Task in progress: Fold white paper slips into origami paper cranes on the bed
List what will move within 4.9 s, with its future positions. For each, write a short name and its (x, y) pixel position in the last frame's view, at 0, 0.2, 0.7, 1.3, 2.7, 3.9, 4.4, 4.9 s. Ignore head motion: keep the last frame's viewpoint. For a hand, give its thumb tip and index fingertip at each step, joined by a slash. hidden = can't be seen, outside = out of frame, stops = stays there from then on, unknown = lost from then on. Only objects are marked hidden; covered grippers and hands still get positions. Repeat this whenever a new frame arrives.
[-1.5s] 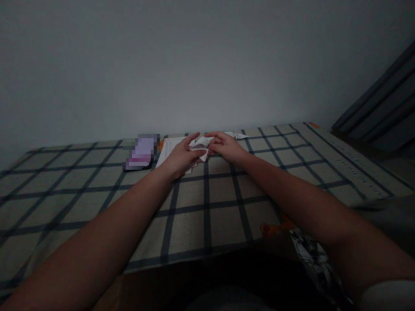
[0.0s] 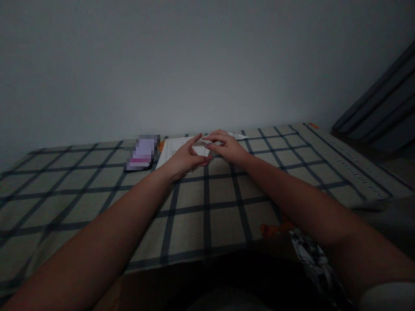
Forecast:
partly folded white paper slip: (201, 148) (204, 145) (202, 154) (201, 157) (198, 159) (202, 149) (203, 150) (205, 141)
left hand: (210, 159)/(203, 136) (205, 147)/(204, 139) (204, 144)/(206, 144) stops
right hand: (207, 148)/(203, 141) (207, 145)/(206, 144) (203, 151)/(203, 152) (203, 152)/(204, 155) (202, 155)/(202, 159) (206, 145)/(208, 150) (205, 145)/(203, 149) (208, 140)/(205, 144)

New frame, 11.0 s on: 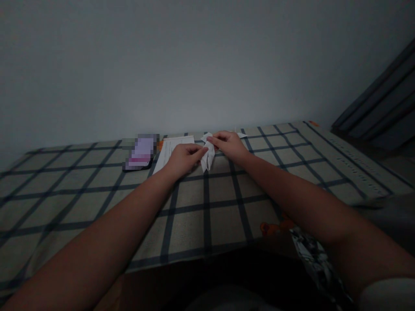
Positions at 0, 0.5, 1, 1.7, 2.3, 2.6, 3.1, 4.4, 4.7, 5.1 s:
partly folded white paper slip: (207, 154) (207, 152) (202, 143) (208, 143) (207, 143) (208, 143) (208, 142) (206, 144) (203, 144) (201, 145)
left hand: (208, 149)/(207, 156) (206, 146)/(207, 150) (201, 140)/(201, 136) (206, 145)/(199, 128) (206, 148)/(199, 129) (206, 148)/(199, 129) (208, 151)/(200, 131) (200, 144)/(197, 129) stops
right hand: (207, 138)/(211, 145) (205, 141)/(212, 147) (204, 143)/(208, 140) (207, 139)/(211, 140) (207, 139)/(211, 140) (207, 139)/(212, 140) (208, 137)/(213, 140) (206, 143)/(208, 144) (206, 143)/(205, 138) (204, 144)/(208, 146)

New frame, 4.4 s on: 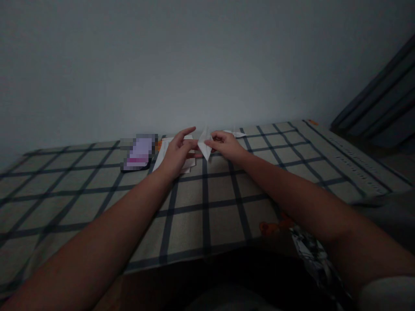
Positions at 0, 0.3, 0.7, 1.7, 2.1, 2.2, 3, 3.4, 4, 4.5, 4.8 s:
partly folded white paper slip: (205, 143) (202, 143) (200, 145) (197, 145) (198, 147) (198, 147) (197, 146) (200, 151) (200, 159) (202, 147) (201, 143)
left hand: (199, 144)/(196, 129) (200, 142)/(194, 129) (202, 145)/(194, 129) (201, 142)/(198, 153) (198, 141)/(196, 158) (199, 141)/(196, 157) (195, 139)/(194, 155) (199, 143)/(196, 159) (194, 141)/(190, 157) (199, 142)/(196, 158) (200, 141)/(197, 147)
right hand: (205, 142)/(207, 143) (204, 142)/(204, 138) (203, 143)/(207, 145) (201, 145)/(207, 153) (200, 148)/(207, 156) (200, 148)/(207, 157) (198, 159)/(206, 163) (200, 149)/(207, 157) (199, 156)/(208, 161) (201, 145)/(208, 152) (202, 142)/(208, 146)

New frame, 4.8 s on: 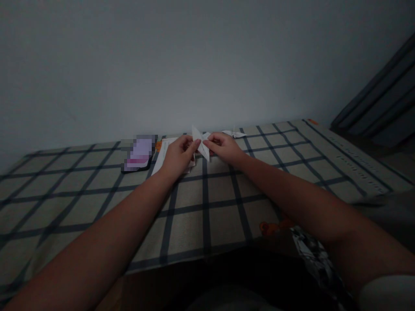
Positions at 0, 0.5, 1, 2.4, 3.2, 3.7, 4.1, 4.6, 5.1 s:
partly folded white paper slip: (201, 143) (197, 145) (193, 144) (200, 146) (200, 146) (200, 144) (199, 142) (194, 149) (196, 151)
left hand: (200, 142)/(197, 147) (195, 137)/(199, 145) (192, 137)/(194, 134) (201, 147)/(198, 132) (205, 148)/(195, 130) (201, 145)/(193, 130) (200, 142)/(198, 134) (200, 144)/(199, 145) (202, 145)/(202, 148)
right hand: (202, 142)/(208, 147) (199, 152)/(200, 148) (206, 148)/(196, 141) (205, 141)/(207, 139) (204, 146)/(204, 125) (205, 146)/(204, 125) (204, 147)/(204, 120) (203, 152)/(196, 145) (203, 153)/(200, 149)

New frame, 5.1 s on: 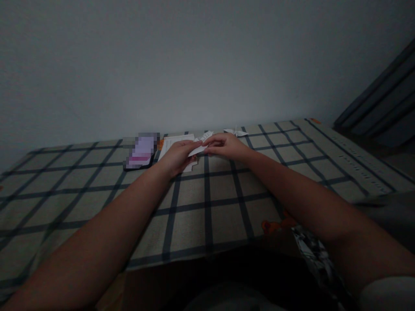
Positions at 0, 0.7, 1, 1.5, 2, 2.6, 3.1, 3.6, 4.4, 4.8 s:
partly folded white paper slip: (198, 149) (204, 143) (205, 144) (205, 141) (203, 139) (205, 139) (206, 138) (207, 138) (205, 141) (204, 143)
left hand: (204, 143)/(204, 146) (206, 148)/(207, 148) (207, 150)/(210, 148) (206, 148)/(209, 146) (207, 146)/(208, 142) (208, 146)/(207, 150) (208, 149)/(211, 146) (209, 152)/(212, 146) (207, 148)/(206, 153) (207, 148)/(206, 150)
right hand: (205, 152)/(202, 147) (207, 148)/(206, 148) (207, 144)/(208, 145) (207, 139)/(210, 133) (206, 140)/(209, 140) (206, 138)/(207, 143) (207, 139)/(209, 146) (208, 137)/(209, 144) (207, 141)/(211, 147) (205, 142)/(210, 148)

